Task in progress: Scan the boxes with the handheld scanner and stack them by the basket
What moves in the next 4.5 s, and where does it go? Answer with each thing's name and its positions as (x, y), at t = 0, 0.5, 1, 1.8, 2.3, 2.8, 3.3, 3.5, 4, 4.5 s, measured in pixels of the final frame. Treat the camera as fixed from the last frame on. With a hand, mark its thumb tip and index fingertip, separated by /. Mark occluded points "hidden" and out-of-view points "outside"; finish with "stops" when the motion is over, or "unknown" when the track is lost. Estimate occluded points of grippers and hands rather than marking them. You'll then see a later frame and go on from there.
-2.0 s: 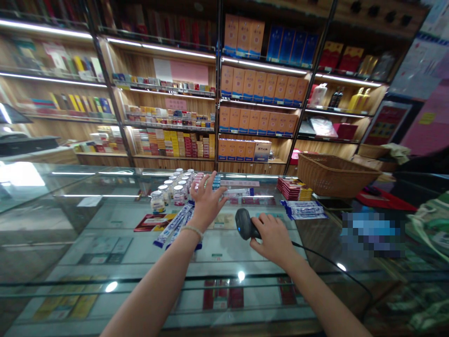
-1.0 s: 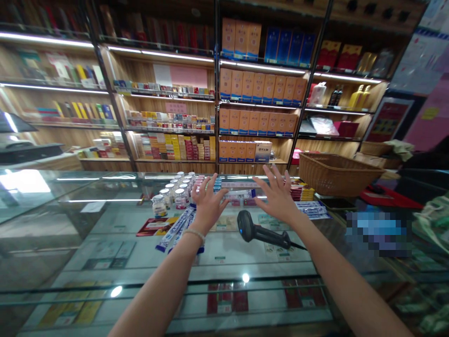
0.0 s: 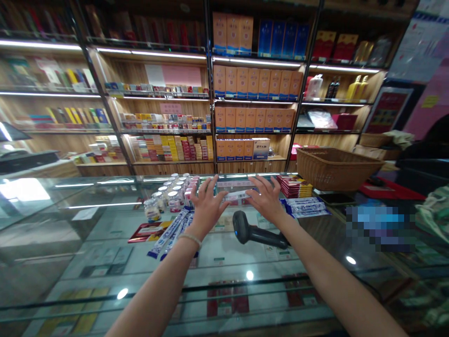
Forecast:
long blue and white packet: (236, 196) (237, 195) (239, 196) (254, 187) (300, 186) (322, 190) (319, 196) (318, 197) (318, 197) (312, 202)
left hand: (228, 201)/(226, 195) (228, 198)/(227, 191) (230, 200)/(228, 193) (240, 194)/(238, 187) (279, 194)/(279, 186) (299, 198)/(299, 191) (300, 207)/(302, 201) (299, 208)/(302, 202) (300, 209)/(303, 200) (302, 213)/(302, 197)
right hand: (248, 197)/(247, 193) (248, 195)/(248, 194) (248, 198)/(249, 192) (261, 190)/(261, 183) (300, 189)/(300, 181) (321, 195)/(321, 187) (322, 205)/(320, 197) (320, 206)/(319, 199) (322, 207)/(318, 200) (320, 209)/(316, 196)

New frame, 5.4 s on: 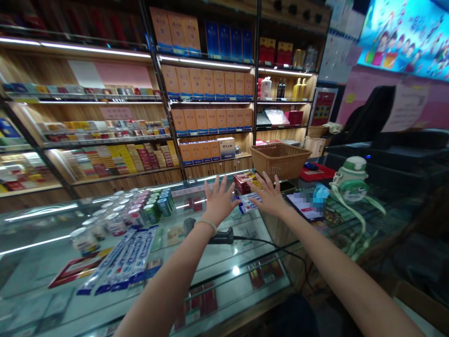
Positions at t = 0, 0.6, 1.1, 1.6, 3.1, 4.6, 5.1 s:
long blue and white packet: hidden hidden hidden hidden (152, 254) (176, 216) (192, 204)
left hand: (239, 201)/(235, 184) (195, 205)/(191, 190) (174, 216)/(170, 202) (148, 228)/(146, 216) (146, 274)/(141, 261) (155, 226)/(156, 228) (172, 209)/(172, 210)
right hand: (250, 199)/(248, 182) (223, 202)/(221, 185) (206, 211)/(205, 194) (184, 223)/(183, 204) (167, 240)/(157, 239) (192, 209)/(195, 209) (207, 196)/(210, 198)

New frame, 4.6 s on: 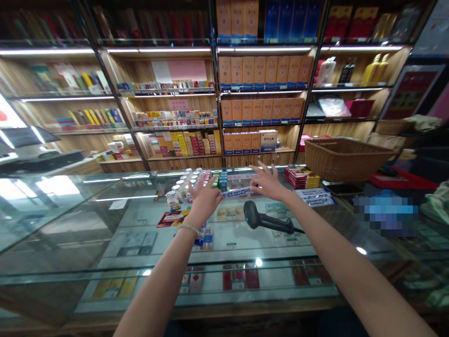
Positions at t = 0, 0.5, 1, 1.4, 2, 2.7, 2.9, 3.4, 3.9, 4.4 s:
long blue and white packet: (237, 192) (250, 184) (252, 183) (252, 186) stops
left hand: (221, 196)/(221, 198) (234, 186)/(233, 187) (240, 189)/(240, 182) (242, 191)/(240, 183) (240, 189)/(238, 183) (241, 188)/(240, 184) (241, 188)/(239, 189) (241, 190)/(242, 183) stops
right hand: (251, 188)/(252, 189) (265, 179)/(265, 182) (267, 178)/(266, 182) (266, 181)/(265, 185) (260, 190)/(261, 179) (263, 186)/(261, 184) (262, 185)/(261, 185) (261, 187)/(260, 187) (259, 190)/(260, 180) (259, 189)/(261, 182)

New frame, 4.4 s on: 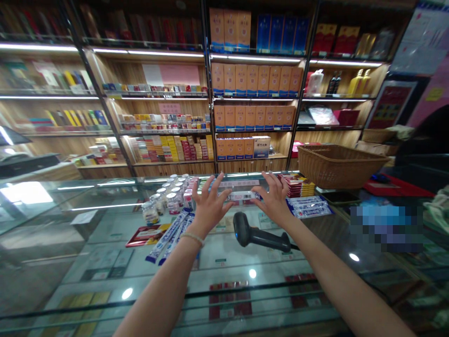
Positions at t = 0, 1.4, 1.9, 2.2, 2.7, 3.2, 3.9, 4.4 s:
black handheld barcode scanner: (256, 236) (254, 233) (257, 225) (259, 229) (260, 229) (257, 228) (255, 233) (258, 235)
right hand: (252, 199)/(253, 191) (251, 244)/(253, 226) (256, 235)/(256, 223) (256, 236)/(259, 225) (257, 235)/(261, 226) (257, 236)/(257, 226) (251, 243)/(252, 229) (255, 211)/(253, 190)

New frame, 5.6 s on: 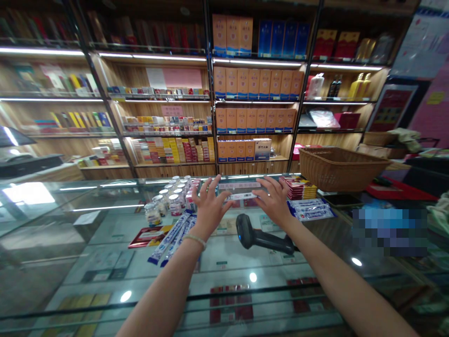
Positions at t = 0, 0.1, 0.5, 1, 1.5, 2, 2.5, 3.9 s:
long blue and white packet: (241, 197) (241, 197) (241, 199) (242, 197) (242, 196) (249, 191) (280, 189) (318, 201)
left hand: (233, 201)/(230, 196) (233, 200)/(229, 197) (232, 202)/(231, 191) (230, 201)/(227, 194) (231, 201)/(227, 195) (236, 196)/(231, 190) (265, 196)/(264, 190) (305, 211)/(306, 204)
right hand: (254, 196)/(253, 194) (254, 197)/(253, 195) (253, 198)/(252, 198) (252, 199)/(254, 192) (255, 199)/(256, 191) (261, 191)/(261, 184) (292, 191)/(293, 182) (329, 210)/(327, 203)

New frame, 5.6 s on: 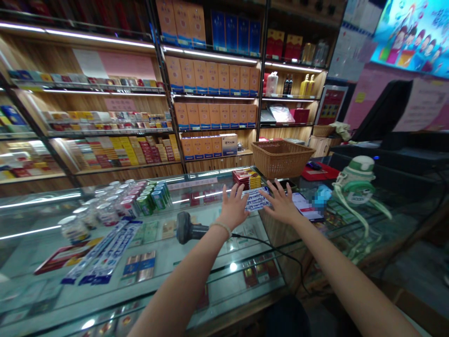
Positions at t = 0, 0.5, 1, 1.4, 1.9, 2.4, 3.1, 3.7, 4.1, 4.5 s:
long blue and white packet: hidden hidden hidden hidden hidden (109, 262) (109, 262) (116, 259) (124, 255) (129, 243)
left hand: (249, 212)/(249, 195) (248, 206)/(246, 191) (235, 201)/(233, 188) (210, 199)/(210, 185) (163, 207)/(162, 192) (112, 223)/(114, 206) (110, 258)/(106, 250) (116, 274)/(107, 269) (117, 274)/(109, 274) (115, 260)/(112, 262)
right hand: (263, 206)/(259, 191) (262, 204)/(257, 190) (252, 201)/(248, 187) (234, 200)/(229, 185) (199, 205)/(194, 189) (162, 216)/(156, 200) (135, 240)/(120, 228) (137, 239)/(127, 238) (146, 232)/(146, 232) (155, 222)/(154, 222)

